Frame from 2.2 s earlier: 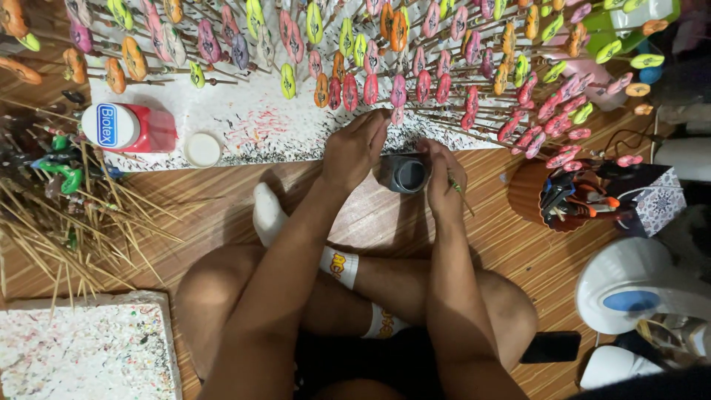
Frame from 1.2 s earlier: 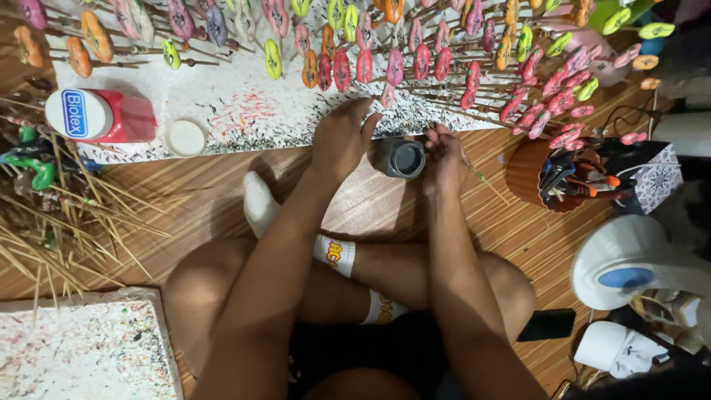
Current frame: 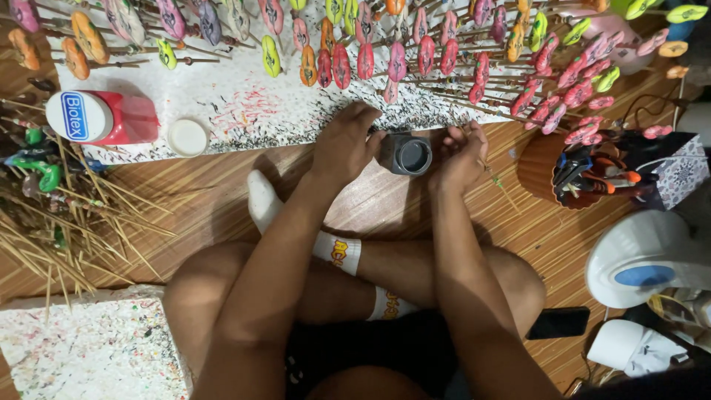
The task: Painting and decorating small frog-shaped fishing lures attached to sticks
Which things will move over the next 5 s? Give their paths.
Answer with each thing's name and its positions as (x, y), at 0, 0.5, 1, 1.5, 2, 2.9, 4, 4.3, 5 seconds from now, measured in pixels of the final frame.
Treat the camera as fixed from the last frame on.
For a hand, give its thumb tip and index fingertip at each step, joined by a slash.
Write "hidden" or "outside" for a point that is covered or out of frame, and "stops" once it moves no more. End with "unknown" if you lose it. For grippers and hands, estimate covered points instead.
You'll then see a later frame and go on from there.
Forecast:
long wooden painting stick with green band: (489, 172) (473, 183) (451, 175) (499, 191) (503, 172) (487, 158) (486, 153) (490, 160) (448, 224)
left hand: (383, 137)/(379, 117) (382, 141)/(380, 120) (378, 141)/(378, 122) (378, 138)/(378, 120) (379, 138)/(378, 121) (378, 145)/(378, 122) (383, 145)/(383, 126) (378, 151)/(381, 128) (261, 233)/(252, 201)
right hand: (479, 132)/(475, 122) (484, 137)/(473, 136) (452, 153)/(456, 141) (460, 148)/(481, 146) (475, 137)/(461, 131) (459, 122)/(461, 118) (457, 119)/(456, 113) (463, 125)/(463, 121) (389, 184)/(388, 178)

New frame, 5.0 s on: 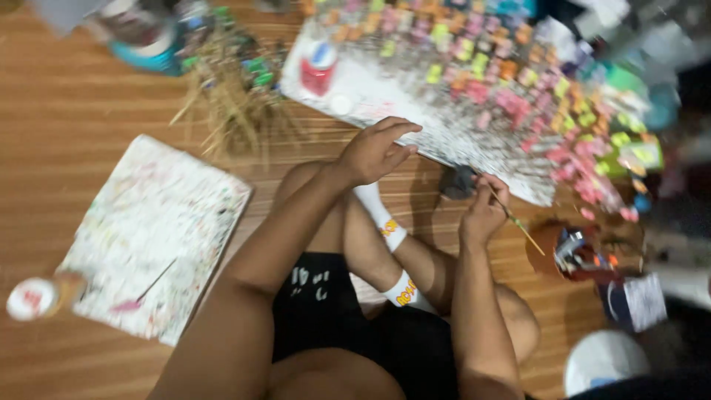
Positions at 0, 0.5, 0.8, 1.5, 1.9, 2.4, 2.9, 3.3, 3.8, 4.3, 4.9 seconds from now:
long wooden painting stick with green band: (514, 220) (308, 165) (273, 167) (265, 164) (277, 157) (464, 156) (550, 227) (536, 209) (532, 206) (572, 226) (655, 319)
pink frog lure on a stick: (127, 306) (127, 306) (127, 306) (116, 279) (98, 246) (342, 91) (614, 112) (609, 96) (592, 115) (617, 127) (667, 199)
left hand: (413, 152)/(420, 131) (256, 213)/(255, 203) (210, 262)/(207, 275) (170, 259)/(179, 268) (170, 233)/(170, 241) (356, 125)/(342, 134) (511, 144)/(492, 150) (507, 134)/(516, 129) (508, 141)/(522, 138) (536, 146)/(549, 148) (594, 212)/(592, 223)
right hand: (484, 178)/(485, 174) (260, 164)/(253, 162) (232, 188)/(227, 188) (231, 187)/(226, 189) (236, 175)/(229, 176) (429, 130)/(425, 125) (530, 199)/(526, 192) (513, 192)/(511, 191) (509, 193)/(508, 190) (545, 198)/(543, 196) (631, 258)/(635, 247)

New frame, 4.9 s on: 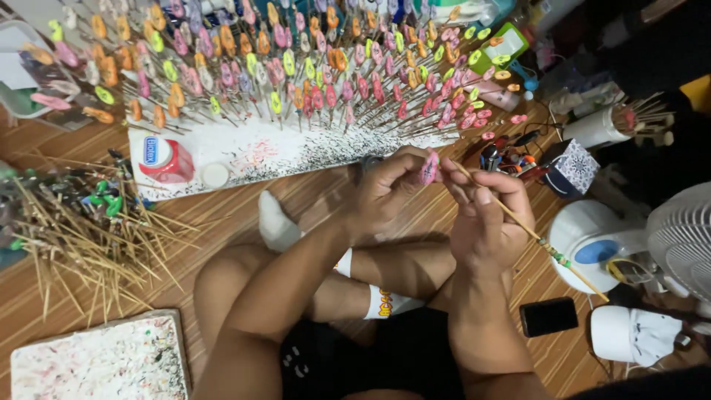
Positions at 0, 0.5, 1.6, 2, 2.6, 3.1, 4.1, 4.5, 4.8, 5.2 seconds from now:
long wooden painting stick with green band: (538, 239) (541, 269) (507, 206) (422, 184) (412, 180) (504, 177) (521, 205) (516, 204) (516, 201) (537, 192)
pink frog lure on a stick: (430, 167) (428, 187) (396, 149) (362, 130) (360, 127) (383, 157) (397, 187) (397, 187) (396, 186) (404, 154)
left hand: (423, 177)/(433, 182) (426, 194)/(440, 195) (389, 162)/(403, 162) (357, 150)/(371, 140) (353, 146)/(365, 139) (371, 154)/(390, 148) (396, 175)/(413, 182) (395, 175)/(415, 181) (396, 175)/(415, 180) (387, 161)/(404, 152)
right hand: (483, 193)/(483, 177) (473, 217)/(476, 203) (463, 163)/(458, 155) (395, 182)/(390, 181) (385, 180)/(382, 177) (479, 172)/(464, 161) (461, 205)/(451, 196) (453, 201)/(445, 194) (458, 193)/(448, 187) (502, 165)/(494, 148)

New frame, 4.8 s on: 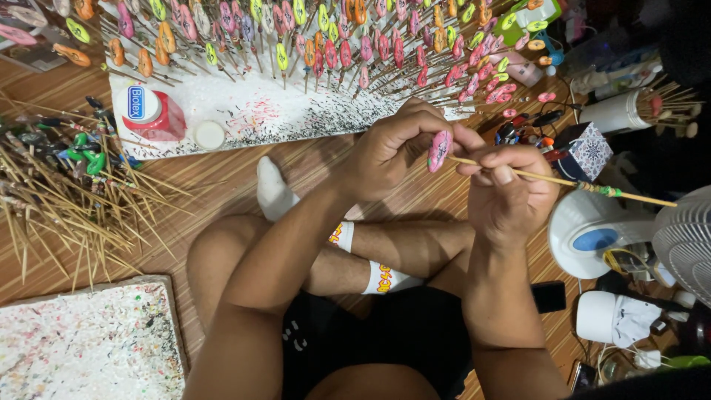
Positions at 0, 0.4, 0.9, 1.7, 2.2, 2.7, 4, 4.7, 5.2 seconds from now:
long wooden painting stick with green band: (567, 182) (572, 177) (490, 156) (460, 137) (458, 134) (459, 134) (242, 215) (107, 352) (92, 359)
pink frog lure on a stick: (439, 151) (446, 117) (402, 78) (414, 82) (419, 78) (413, 75) hidden hidden hidden
left hand: (440, 138)/(461, 146) (428, 122)/(447, 115) (392, 91)/(398, 80) (403, 88)/(412, 84) (406, 88)/(414, 79) (403, 85)/(408, 74) (73, 332)/(53, 309) outside outside
right hand: (501, 167)/(490, 159) (541, 144)/(534, 124) (450, 132)/(442, 122) (425, 119)/(417, 114) (425, 119)/(415, 113) (424, 118)/(415, 113) (179, 226)/(161, 222) (86, 397)/outside outside

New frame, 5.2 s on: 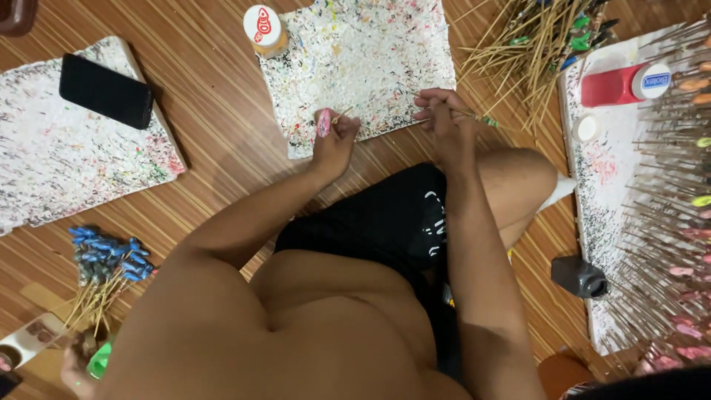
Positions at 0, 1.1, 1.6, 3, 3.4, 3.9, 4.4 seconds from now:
long wooden painting stick with green band: (480, 118) (660, 399) outside outside outside outside outside
pink frog lure on a stick: (323, 123) outside outside outside outside outside outside
left hand: (361, 123)/(347, 121) outside outside outside outside outside outside
right hand: (436, 101)/(423, 96) (678, 348)/(675, 322) (634, 378)/(635, 375) (640, 388)/(644, 384) outside outside outside

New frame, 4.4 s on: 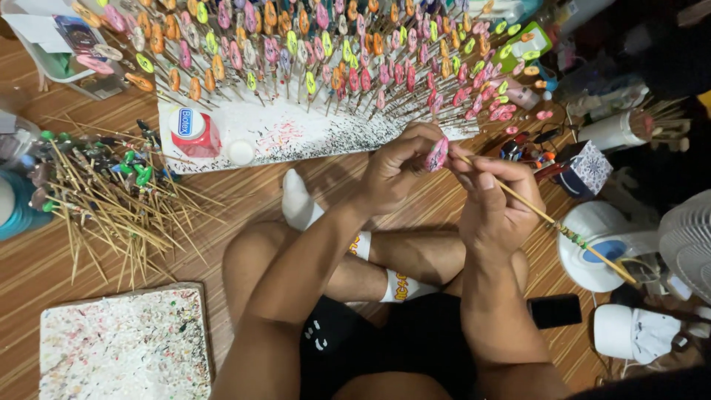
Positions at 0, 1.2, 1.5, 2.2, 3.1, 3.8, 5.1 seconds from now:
long wooden painting stick with green band: (553, 223) (490, 169) (455, 170) (441, 165) (530, 164) (529, 156) (467, 201)
pink frog lure on a stick: (438, 154) (403, 116) (403, 113) (410, 117) (424, 140) (432, 136) (484, 155)
left hand: (436, 161)/(445, 165) (402, 132)/(410, 128) (401, 127)/(409, 126) (408, 129)/(414, 131) (427, 134)/(443, 136) (431, 129)/(444, 135) (419, 139)/(421, 133)
right hand: (485, 176)/(483, 165) (456, 144)/(450, 145) (421, 162)/(418, 161) (414, 163)/(413, 160) (474, 159)/(471, 153) (470, 153)/(469, 150) (452, 152)/(453, 155)

